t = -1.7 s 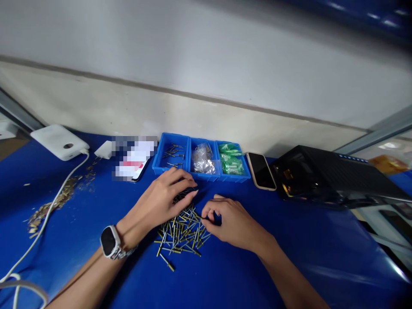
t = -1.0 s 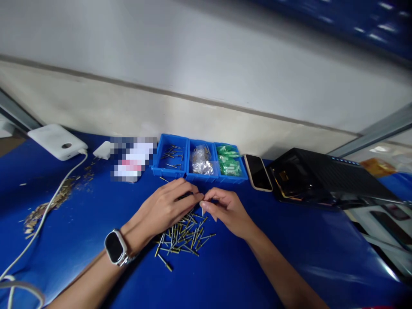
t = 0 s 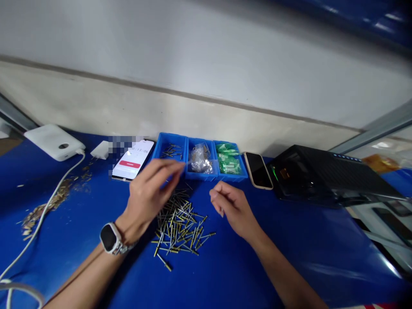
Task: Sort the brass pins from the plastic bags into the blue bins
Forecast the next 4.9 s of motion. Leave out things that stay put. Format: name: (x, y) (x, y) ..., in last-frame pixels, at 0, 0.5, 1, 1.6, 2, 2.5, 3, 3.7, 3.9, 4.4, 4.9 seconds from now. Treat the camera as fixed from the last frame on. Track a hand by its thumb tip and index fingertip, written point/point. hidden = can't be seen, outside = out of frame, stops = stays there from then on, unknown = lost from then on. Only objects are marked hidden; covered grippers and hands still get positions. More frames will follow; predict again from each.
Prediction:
brass pin: hidden (203, 221) (208, 194) (202, 200) (202, 198) (186, 158) hidden hidden hidden hidden hidden
brass pin: hidden hidden (209, 234) (209, 234) (209, 234) (209, 234) (211, 230) (204, 193) (202, 199) (201, 199) (206, 199)
left hand: (179, 175)/(186, 165) (187, 179)/(192, 172) (202, 207)/(212, 196) (202, 203)/(208, 198) (201, 202)/(205, 198) (183, 169)/(187, 159) (192, 183)/(194, 176) (198, 199)/(205, 197) (202, 201)/(205, 200) (208, 202)/(210, 197) (203, 203)/(210, 196)
right hand: (211, 192)/(215, 204) (210, 220)/(209, 223) (207, 197)/(208, 200) (207, 194)/(206, 201) (211, 196)/(213, 208) (212, 207)/(221, 214) (217, 231)/(212, 232) (207, 196)/(206, 194) (207, 200)/(204, 199) (208, 201)/(205, 198) (212, 195)/(218, 211)

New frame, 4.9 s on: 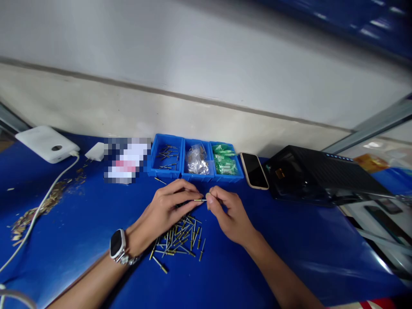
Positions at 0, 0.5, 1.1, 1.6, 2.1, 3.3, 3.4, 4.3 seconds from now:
brass pin: hidden hidden (194, 216) (198, 205) (199, 199) hidden hidden hidden
brass pin: hidden hidden hidden hidden hidden (196, 200) (198, 199) (203, 194)
left hand: (198, 204)/(205, 197) (195, 201)/(204, 194) (183, 181)/(187, 176) (195, 207)/(208, 200) (197, 205)/(200, 199) (190, 201)/(201, 192) (192, 204)/(202, 197) (201, 206)/(202, 200)
right hand: (207, 196)/(213, 212) (205, 204)/(214, 215) (198, 217)/(199, 218) (198, 203)/(199, 203) (203, 201)/(209, 210) (200, 204)/(197, 201) (200, 202)/(197, 199) (203, 197)/(204, 197)

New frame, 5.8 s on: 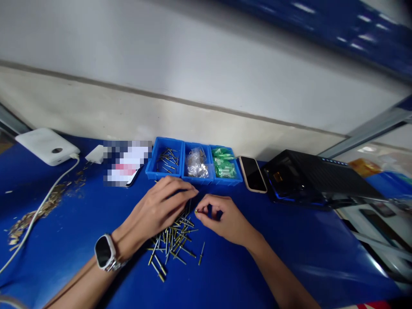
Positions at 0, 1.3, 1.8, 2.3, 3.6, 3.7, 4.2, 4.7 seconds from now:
brass pin: (195, 211) (171, 156) hidden hidden hidden hidden hidden hidden
brass pin: hidden hidden hidden (177, 197) (201, 199) (203, 198) (184, 178) hidden
left hand: (188, 200)/(199, 192) (170, 167)/(171, 157) (160, 189)/(166, 187) (173, 195)/(174, 197) (197, 209)/(204, 192) (197, 209)/(205, 193) (183, 184)/(184, 179) (188, 191)/(190, 187)
right hand: (199, 215)/(199, 215) (203, 201)/(206, 211) (197, 210)/(199, 216) (196, 207)/(200, 213) (209, 197)/(214, 211) (208, 195)/(215, 208) (207, 191)/(207, 211) (207, 205)/(207, 207)

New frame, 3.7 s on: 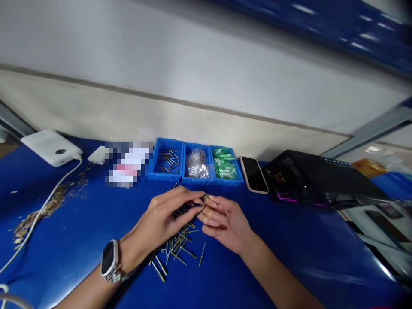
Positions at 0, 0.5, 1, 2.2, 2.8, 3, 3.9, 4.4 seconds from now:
brass pin: (204, 198) (185, 178) hidden hidden hidden hidden hidden hidden
brass pin: (202, 254) (202, 254) (202, 254) (202, 254) (202, 254) (202, 254) (196, 213) (199, 206)
left hand: (197, 210)/(206, 194) (183, 185)/(185, 180) (188, 192)/(191, 188) (198, 208)/(207, 197) (194, 208)/(204, 193) (192, 202)/(200, 195) (188, 197)/(195, 189) (195, 210)/(199, 207)
right hand: (209, 196)/(215, 209) (208, 191)/(208, 211) (208, 205)/(208, 208) (199, 200)/(203, 207) (206, 197)/(208, 220) (207, 201)/(206, 227) (198, 220)/(198, 223) (204, 203)/(205, 212)

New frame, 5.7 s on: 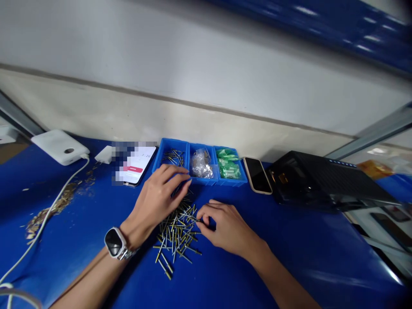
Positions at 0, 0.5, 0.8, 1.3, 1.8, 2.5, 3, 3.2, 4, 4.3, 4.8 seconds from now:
brass pin: (194, 219) (206, 202) (203, 202) (210, 205) hidden hidden hidden hidden hidden hidden hidden
brass pin: hidden (198, 232) (198, 232) (198, 232) (198, 232) (206, 203) (205, 207) (208, 204) hidden hidden hidden
brass pin: hidden hidden hidden hidden hidden hidden hidden hidden (195, 210) (197, 203) (201, 203)
left hand: (189, 183)/(192, 178) (201, 209)/(208, 201) (202, 206)/(207, 202) (204, 215)/(216, 207) (182, 177)/(185, 168) (200, 209)/(210, 200) (204, 212)/(205, 208) (204, 212)/(213, 202) (190, 187)/(193, 184) (193, 199)/(203, 192) (198, 205)/(205, 200)
right hand: (201, 222)/(200, 224) (209, 193)/(208, 204) (205, 207)/(202, 206) (208, 193)/(209, 204) (205, 238)/(202, 230) (203, 208)/(206, 212) (211, 201)/(216, 215) (210, 194)/(214, 206) (202, 213)/(202, 216) (203, 207)/(199, 211) (203, 211)/(201, 217)

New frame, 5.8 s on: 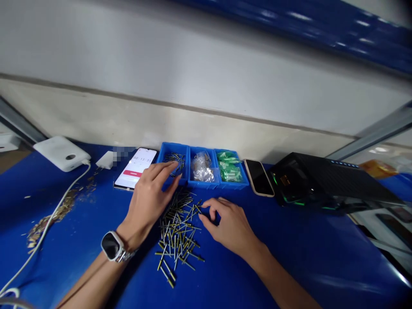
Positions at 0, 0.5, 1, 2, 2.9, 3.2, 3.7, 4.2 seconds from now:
brass pin: hidden hidden hidden (205, 208) (209, 206) (191, 181) hidden hidden
left hand: (179, 176)/(181, 163) (198, 209)/(210, 200) (202, 214)/(209, 202) (195, 204)/(205, 197) (201, 214)/(214, 204) (185, 190)/(193, 182) (189, 192)/(194, 187) (203, 208)/(209, 199)
right hand: (202, 213)/(203, 211) (201, 208)/(203, 213) (210, 202)/(215, 220) (209, 213)/(210, 217) (209, 199)/(214, 213) (214, 193)/(209, 207) (207, 204)/(207, 205) (206, 202)/(204, 205)

